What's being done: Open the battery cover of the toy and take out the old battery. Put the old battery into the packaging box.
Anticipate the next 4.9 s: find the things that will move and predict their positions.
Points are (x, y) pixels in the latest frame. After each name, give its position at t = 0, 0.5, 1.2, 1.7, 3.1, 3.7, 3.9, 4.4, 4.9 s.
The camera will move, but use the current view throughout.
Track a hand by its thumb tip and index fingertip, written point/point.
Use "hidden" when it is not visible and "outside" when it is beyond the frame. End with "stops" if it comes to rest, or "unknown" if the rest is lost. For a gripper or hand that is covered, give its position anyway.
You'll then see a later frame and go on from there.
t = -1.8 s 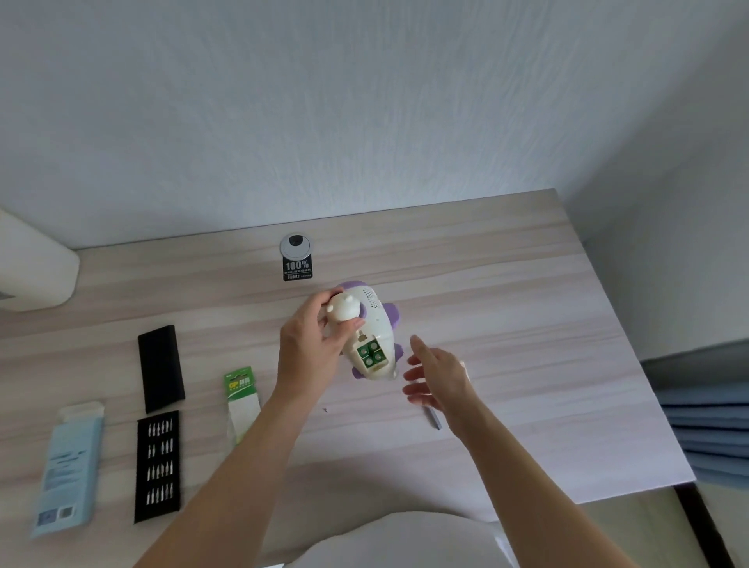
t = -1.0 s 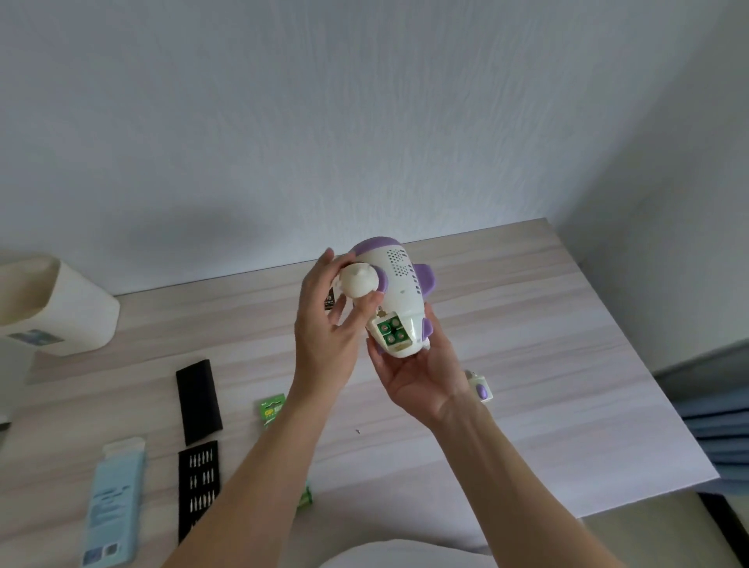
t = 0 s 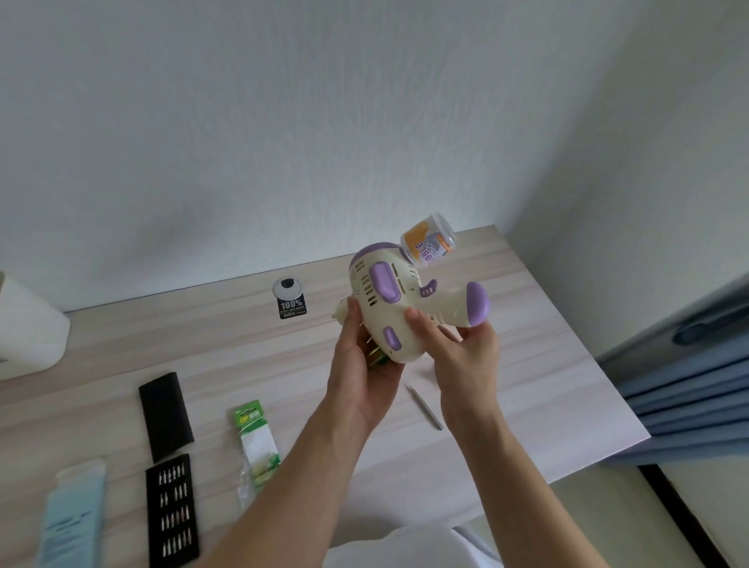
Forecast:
white and purple toy bubble gun: (392, 301) (400, 299) (381, 314) (345, 344) (368, 363) stops
bunch of old green batteries: (374, 353) (379, 359) (345, 377) (333, 390) (323, 421) (319, 434) (318, 439) (328, 458) outside
left hand: (360, 299)/(394, 298) (367, 310)/(398, 303) (342, 350)/(358, 342) (327, 348)/(347, 336) (324, 392)/(338, 391) (321, 404)/(334, 404) (320, 409)/(334, 408) (333, 426)/(347, 416) outside/(180, 537)
right hand: (410, 318)/(418, 301) (420, 317)/(432, 300) (416, 323)/(410, 314) (382, 366)/(406, 327) (372, 411)/(374, 401) (374, 412)/(380, 397) (383, 422)/(387, 400) (384, 435)/(388, 437) outside

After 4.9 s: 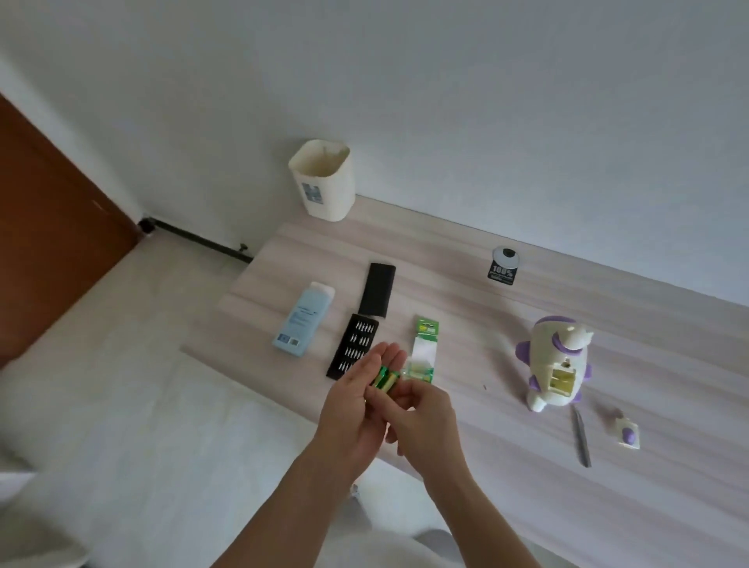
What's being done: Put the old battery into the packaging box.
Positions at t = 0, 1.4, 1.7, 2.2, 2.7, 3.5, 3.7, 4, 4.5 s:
bunch of old green batteries: (385, 379) (296, 270) (302, 275) (334, 295) (347, 272) (349, 214) (347, 216) (344, 212) (342, 199)
light blue packaging box: (303, 319) (303, 319) (303, 319) (314, 311) (327, 302) (330, 250) (329, 252) (325, 245) (321, 238)
left hand: (375, 360)/(391, 350) (293, 255)/(317, 254) (298, 261)/(313, 248) (319, 315)/(294, 295) (321, 315)/(313, 280) (324, 269)/(318, 221) (325, 273)/(318, 226) (325, 268)/(317, 224) (325, 264)/(316, 218)
right hand: (366, 393)/(381, 408) (291, 265)/(282, 273) (296, 271)/(287, 278) (329, 288)/(326, 299) (340, 270)/(336, 278) (339, 212)/(355, 229) (338, 215)/(351, 232) (329, 214)/(342, 228) (327, 204)/(341, 206)

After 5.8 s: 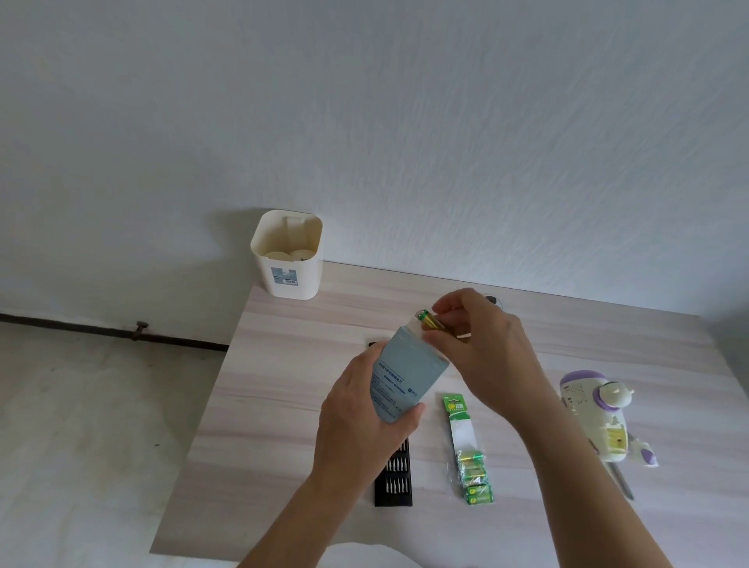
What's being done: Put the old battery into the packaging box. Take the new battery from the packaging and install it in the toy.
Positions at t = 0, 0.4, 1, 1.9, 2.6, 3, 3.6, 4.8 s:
bunch of old green batteries: (431, 321) (410, 329) hidden hidden hidden hidden hidden hidden
light blue packaging box: (405, 374) (394, 372) (351, 382) (292, 425) (279, 437) stops
green and gold AA battery: hidden hidden hidden hidden hidden hidden (475, 457) (523, 449)
left hand: (424, 408)/(386, 346) (414, 403)/(378, 344) (368, 412)/(333, 366) (313, 450)/(273, 421) (476, 475)/(462, 454) (480, 476)/(460, 456) (470, 475)/(457, 456) (473, 463)/(452, 437)
right hand: (428, 329)/(432, 306) (415, 330)/(415, 330) (400, 351)/(396, 342) (459, 524)/(456, 497) (530, 489)/(522, 476) (500, 464)/(493, 454) (481, 466)/(478, 451) (528, 459)/(531, 466)

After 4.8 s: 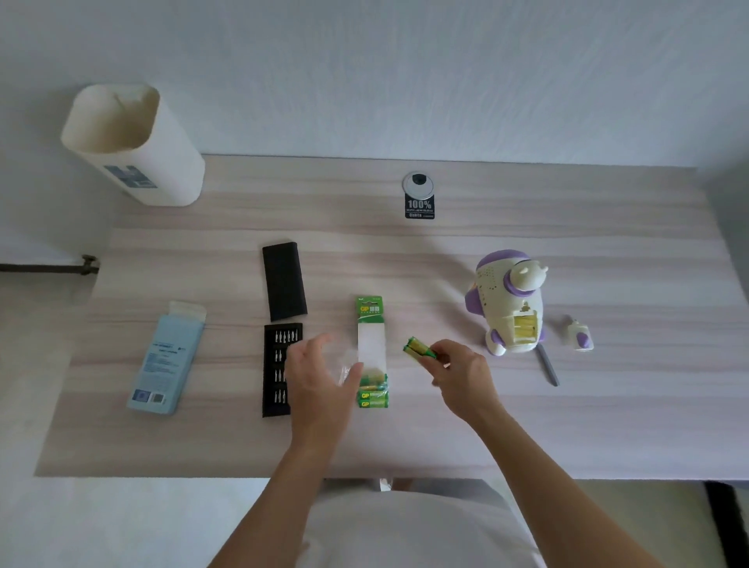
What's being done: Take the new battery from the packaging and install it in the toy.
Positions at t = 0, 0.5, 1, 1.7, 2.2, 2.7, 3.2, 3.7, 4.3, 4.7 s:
green and gold AA battery: (413, 351) (450, 338) (506, 333) (519, 355) (509, 368) (507, 346) (508, 335) (518, 317) stops
green and gold AA battery: (421, 347) (465, 339) (560, 336) (560, 349) (565, 377) (570, 357) (558, 339) (543, 323) (530, 324) (526, 321)
left hand: (356, 367)/(333, 343) (457, 344)/(463, 325) (513, 328)/(516, 310) (523, 347)/(531, 338) (514, 362)/(520, 350) (513, 342)/(515, 333) (516, 333)/(512, 321) (529, 325)/(522, 313) (522, 331)/(517, 319) (519, 328)/(515, 315)
right hand: (424, 357)/(428, 364) (464, 356)/(453, 354) (575, 353)/(564, 335) (575, 361)/(573, 351) (577, 377)/(568, 358) (577, 358)/(584, 343) (570, 341)/(572, 341) (550, 328)/(551, 319) (540, 332)/(539, 322) (537, 330)/(540, 318)

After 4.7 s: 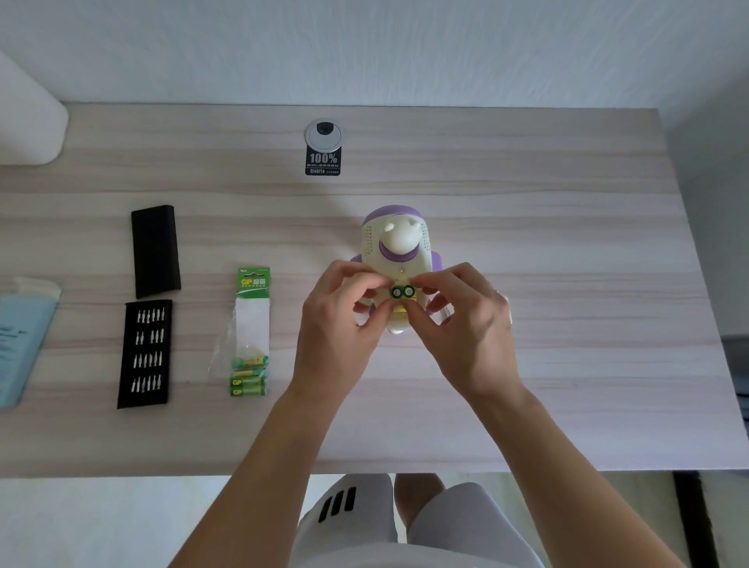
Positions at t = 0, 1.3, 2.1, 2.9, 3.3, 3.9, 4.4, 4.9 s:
green and gold AA battery: hidden hidden hidden hidden hidden (267, 362) (280, 330) (363, 331)
green and gold AA battery: hidden hidden hidden hidden hidden (274, 354) (293, 326) (394, 321)
left hand: (391, 301)/(386, 284) (228, 389)/(217, 370) (244, 386)/(228, 373) (248, 383)/(234, 370) (255, 397)/(234, 378) (246, 393)/(229, 373) (266, 332)/(263, 311) (362, 330)/(363, 307)
right hand: (412, 302)/(415, 288) (279, 370)/(274, 359) (256, 362)/(261, 356) (260, 365)/(268, 359) (249, 375)/(259, 367) (270, 361)/(280, 364) (289, 343)/(287, 350) (393, 338)/(385, 326)

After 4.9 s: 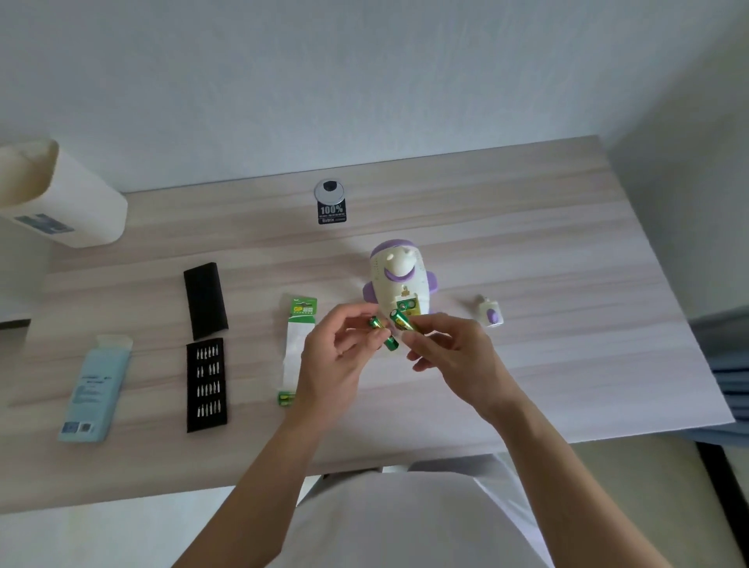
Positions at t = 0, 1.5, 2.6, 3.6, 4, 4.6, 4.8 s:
green and gold AA battery: (383, 333) (377, 333) (402, 316) stops
green and gold AA battery: (404, 323) (427, 331) (433, 313) (415, 317) stops
left hand: (382, 333)/(380, 315) (381, 329)/(385, 323) (404, 322)/(395, 310) (401, 323)/(397, 309) (399, 333)/(389, 314) (367, 359)/(360, 343) (384, 350)/(374, 332)
right hand: (405, 335)/(398, 328) (428, 332)/(432, 321) (434, 322)/(440, 310) (419, 320)/(418, 309) (443, 323)/(445, 312) (502, 316)/(508, 319) (489, 311)/(499, 317)

